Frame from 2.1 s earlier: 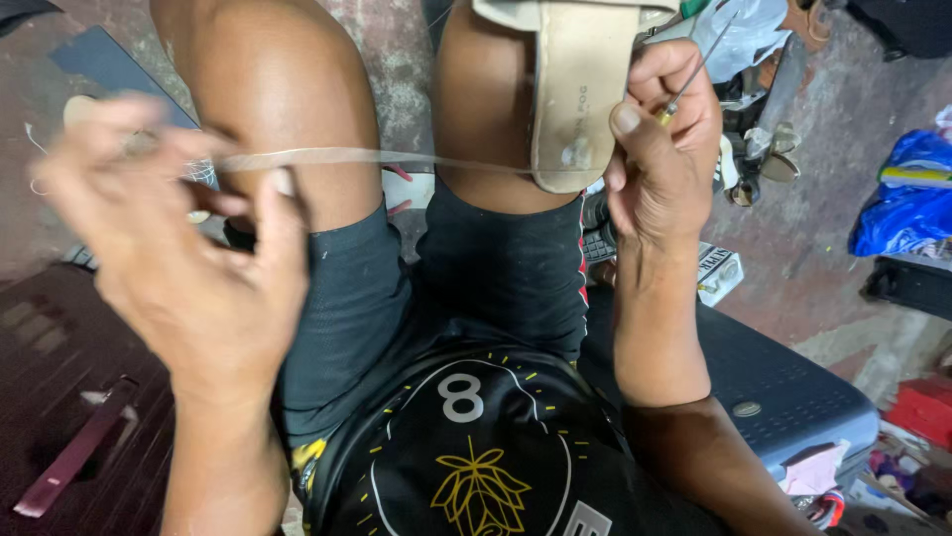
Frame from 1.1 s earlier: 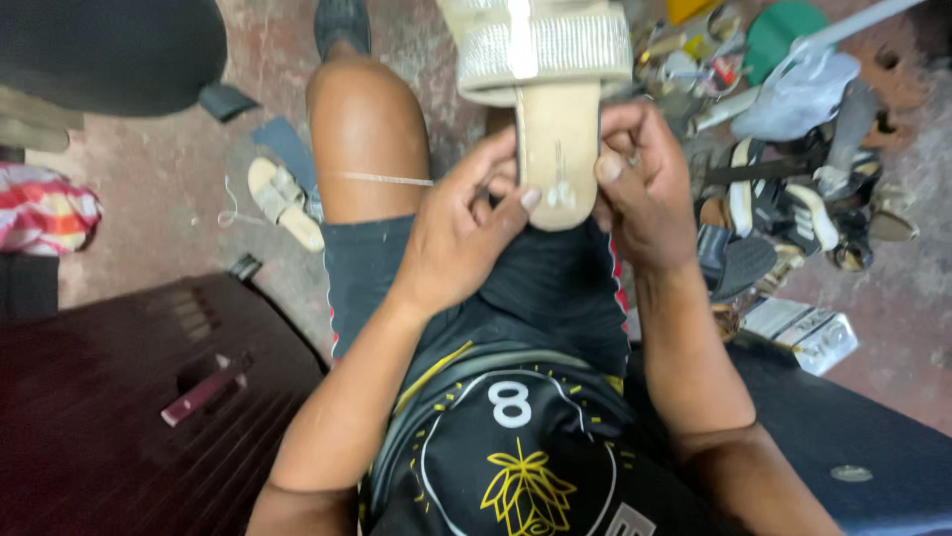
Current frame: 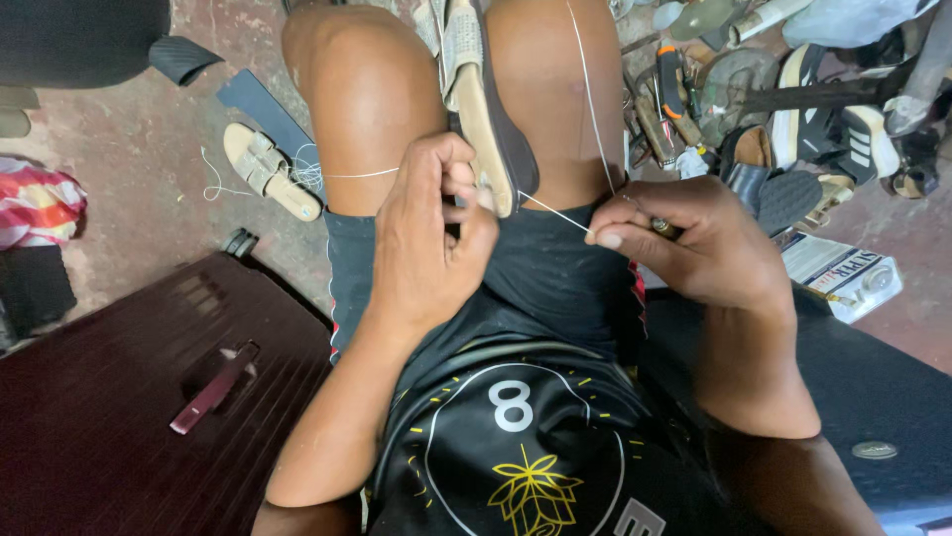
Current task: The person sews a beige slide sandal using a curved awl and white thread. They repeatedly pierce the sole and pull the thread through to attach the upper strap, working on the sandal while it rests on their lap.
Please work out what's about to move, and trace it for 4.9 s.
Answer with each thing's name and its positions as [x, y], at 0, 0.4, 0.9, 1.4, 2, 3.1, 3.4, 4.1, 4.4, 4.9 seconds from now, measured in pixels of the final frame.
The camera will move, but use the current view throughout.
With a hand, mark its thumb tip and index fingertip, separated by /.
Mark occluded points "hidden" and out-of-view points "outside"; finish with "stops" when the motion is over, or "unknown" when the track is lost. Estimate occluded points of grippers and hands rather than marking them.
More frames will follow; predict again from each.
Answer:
beige slide sandal with sparkly strap: [476, 97] [449, 108] [445, 109] [446, 105] [451, 104] [461, 104] [455, 106] [447, 88] stops
curved awl with yellow handle: [663, 228] [782, 193] [624, 191] [537, 193] [535, 198] [526, 188] [523, 193] [603, 151] [594, 149] [587, 153]
white thread: [553, 211] [585, 201] [502, 206] [354, 172] [354, 171] [349, 169] [344, 172] [349, 175] [357, 173] [357, 168]
left hand: [497, 193]/[467, 153] [499, 211]/[439, 155] [495, 215]/[444, 151] [492, 225]/[450, 152] [457, 198]/[447, 154] [472, 184]/[463, 170] [470, 184]/[459, 174] [480, 172]/[453, 161] [476, 169]/[460, 152] [474, 163]/[459, 153]
right hand: [600, 241]/[601, 232] [714, 189]/[707, 183] [581, 180]/[570, 169] [538, 204]/[509, 174] [548, 212]/[515, 182] [563, 206]/[523, 176] [545, 195]/[526, 185] [560, 169]/[586, 162] [552, 168]/[579, 165] [543, 169]/[571, 163]

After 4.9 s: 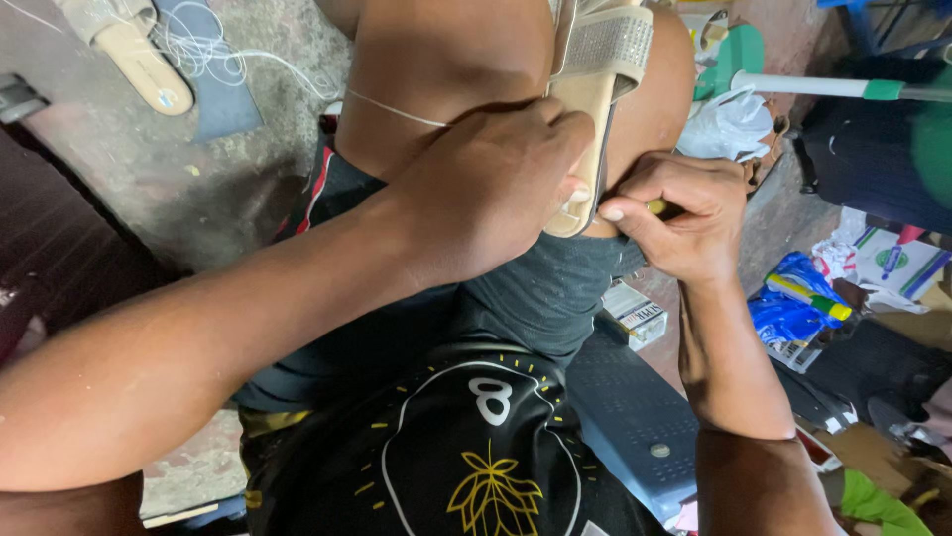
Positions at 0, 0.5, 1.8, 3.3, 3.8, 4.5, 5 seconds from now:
curved awl with yellow handle: [649, 207] [646, 208] [657, 192] [657, 165] [661, 218] [634, 209] [644, 201]
white thread: [419, 119] [424, 119] [505, 170] [559, 174] [572, 169] [564, 170] [550, 167]
left hand: [576, 182]/[561, 163] [578, 182]/[560, 159] [505, 157]/[511, 184] [571, 203]/[558, 159] [569, 188]/[560, 159] [564, 180]/[551, 157] [556, 176]/[540, 153]
right hand: [600, 202]/[623, 206] [598, 201]/[624, 210] [619, 186]/[631, 190] [583, 187]/[670, 184] [629, 207]/[620, 189] [629, 202]/[617, 180] [606, 193]/[602, 186]

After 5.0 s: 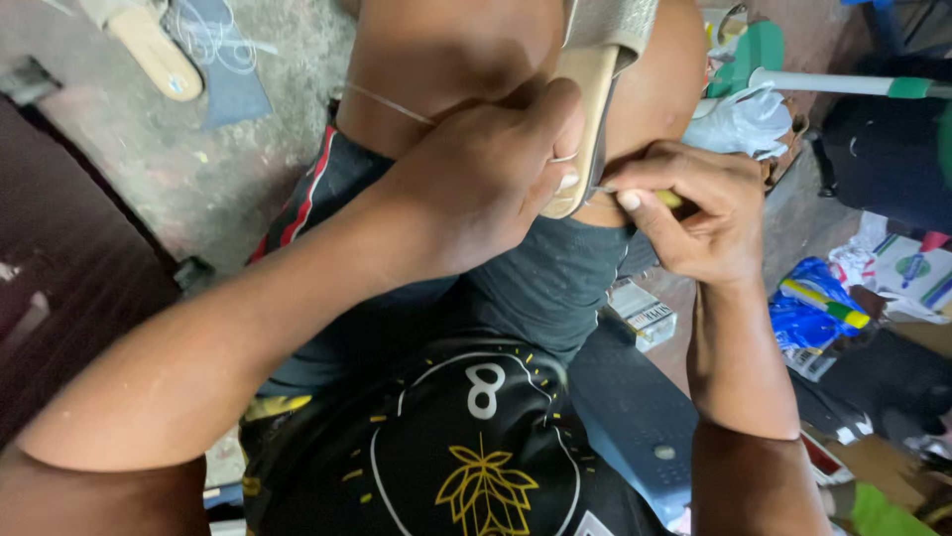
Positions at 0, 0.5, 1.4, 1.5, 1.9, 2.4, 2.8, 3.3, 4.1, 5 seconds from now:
curved awl with yellow handle: [659, 197] [652, 194] [642, 203] [648, 203] [644, 199] [640, 192] [649, 190] [649, 193] [647, 196] [629, 188]
white thread: [562, 158] [558, 156] [557, 158] [559, 158] [562, 157] [555, 151] [489, 144] [530, 146] [442, 143] [422, 140]
left hand: [568, 167]/[552, 142] [568, 163]/[552, 133] [566, 166]/[554, 135] [570, 164]/[553, 134] [570, 156]/[549, 132] [580, 154]/[556, 132] [471, 159]/[467, 80] [496, 124]/[487, 174] [553, 185]/[549, 168] [547, 188]/[531, 179]
right hand: [619, 188]/[616, 181] [614, 186]/[613, 182] [614, 192]/[607, 183] [617, 191]/[607, 182] [614, 190]/[609, 186] [604, 185]/[607, 188] [611, 188]/[620, 191] [609, 191]/[615, 184] [605, 188]/[614, 190] [573, 186]/[635, 190]

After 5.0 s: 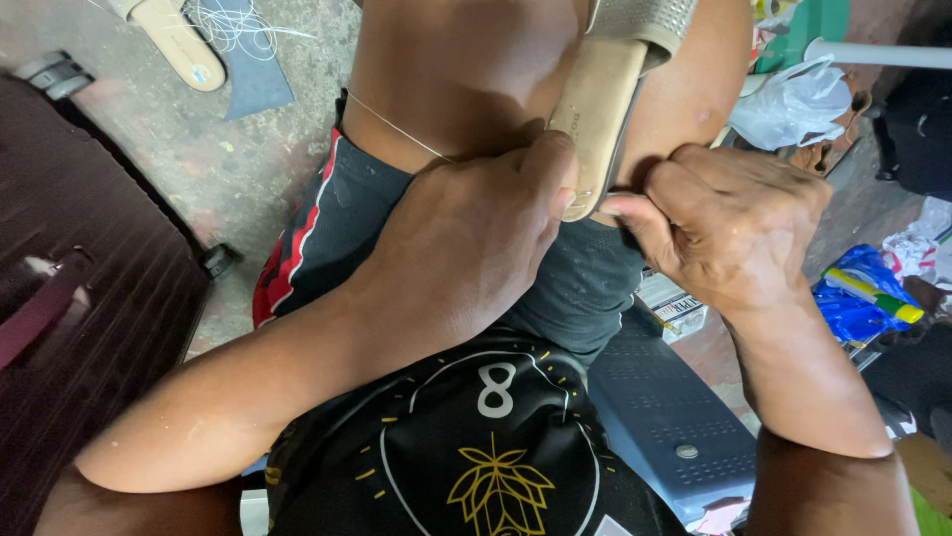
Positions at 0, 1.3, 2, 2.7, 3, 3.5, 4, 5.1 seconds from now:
beige slide sandal with sparkly strap: [610, 80] [640, 69] [643, 70] [636, 63] [623, 49] [639, 49] [598, 63] [606, 69]
curved awl with yellow handle: [654, 198] [703, 225] [658, 225] hidden hidden hidden [632, 226] [669, 272]
white thread: [431, 150] [655, 200] [605, 207] [642, 206] [590, 225] [639, 220] [542, 189] [602, 201]
left hand: [563, 200]/[545, 192] [645, 247]/[655, 179] [597, 212]/[619, 185] [612, 268]/[713, 142] [617, 266]/[693, 120] [593, 240]/[684, 148] [507, 172]/[508, 185] [557, 206]/[530, 185]
right hand: [592, 196]/[661, 199] [655, 216]/[717, 223] [601, 244]/[636, 202] [668, 173]/[688, 177] [886, 104]/[876, 96] [671, 230]/[660, 191] [537, 205]/[605, 174] [587, 305]/[655, 169]

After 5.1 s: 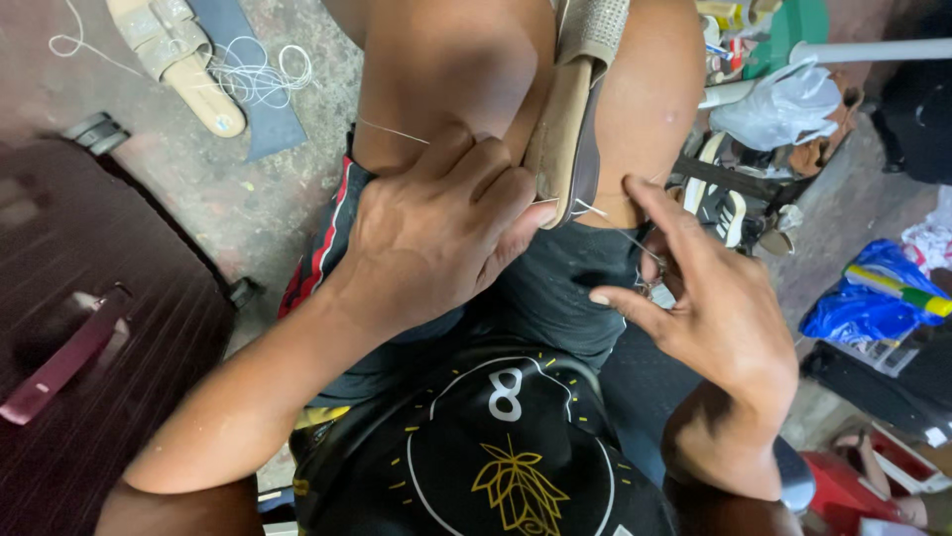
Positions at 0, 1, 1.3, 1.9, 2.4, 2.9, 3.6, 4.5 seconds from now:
beige slide sandal with sparkly strap: [573, 92] [580, 104] [593, 96] [602, 73] [591, 93] [673, 124] [668, 133] [635, 129]
curved awl with yellow handle: [657, 268] [678, 226] [699, 230] [714, 152] [659, 223] [719, 251] [727, 258] [695, 276]
white thread: [586, 207] [594, 203] [604, 202] [609, 186] [622, 188] [689, 244] [681, 252] [635, 233]
left hand: [543, 212]/[517, 196] [549, 212]/[529, 167] [568, 211]/[513, 177] [558, 170]/[503, 160] [583, 221]/[576, 160] [643, 231]/[676, 198] [645, 275]/[653, 204] [614, 260]/[596, 206]
right hand: [585, 305]/[634, 176] [619, 211]/[637, 212] [761, 209]/[732, 227] [728, 131]/[700, 172] [602, 207]/[638, 215] [652, 263]/[705, 253] [719, 265]/[706, 249] [663, 249]/[654, 226]

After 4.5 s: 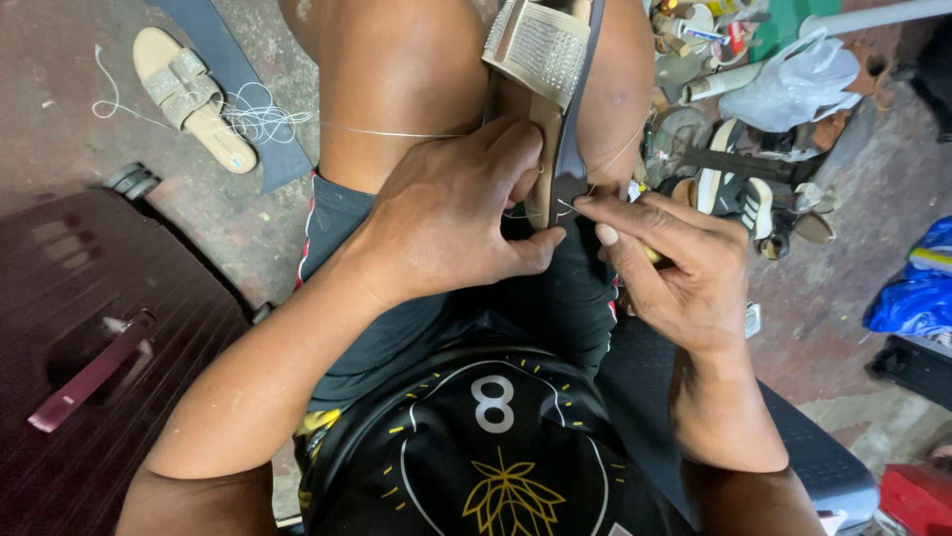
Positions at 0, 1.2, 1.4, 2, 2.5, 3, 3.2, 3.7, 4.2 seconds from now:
curved awl with yellow handle: [640, 246] [654, 223] [659, 214] [643, 203] [639, 197] [626, 200] [625, 203] [618, 210] [613, 210]
white thread: [565, 205] [536, 174] [529, 176] [532, 175] [523, 174] stops
left hand: [553, 236]/[517, 181] [551, 188]/[524, 169] [542, 189]/[514, 173] [540, 191]/[515, 169] [530, 186]/[507, 172] [525, 185]/[510, 170] [521, 186]/[507, 168] [522, 191]/[501, 167] [518, 189]/[497, 172]
right hand: [604, 222]/[590, 197] [641, 225]/[603, 198] [624, 209]/[601, 192] [612, 198]/[601, 186] [599, 194]/[593, 191] [594, 197]/[584, 190] [587, 199]/[582, 193] [581, 205]/[581, 205] [581, 211]/[580, 205]

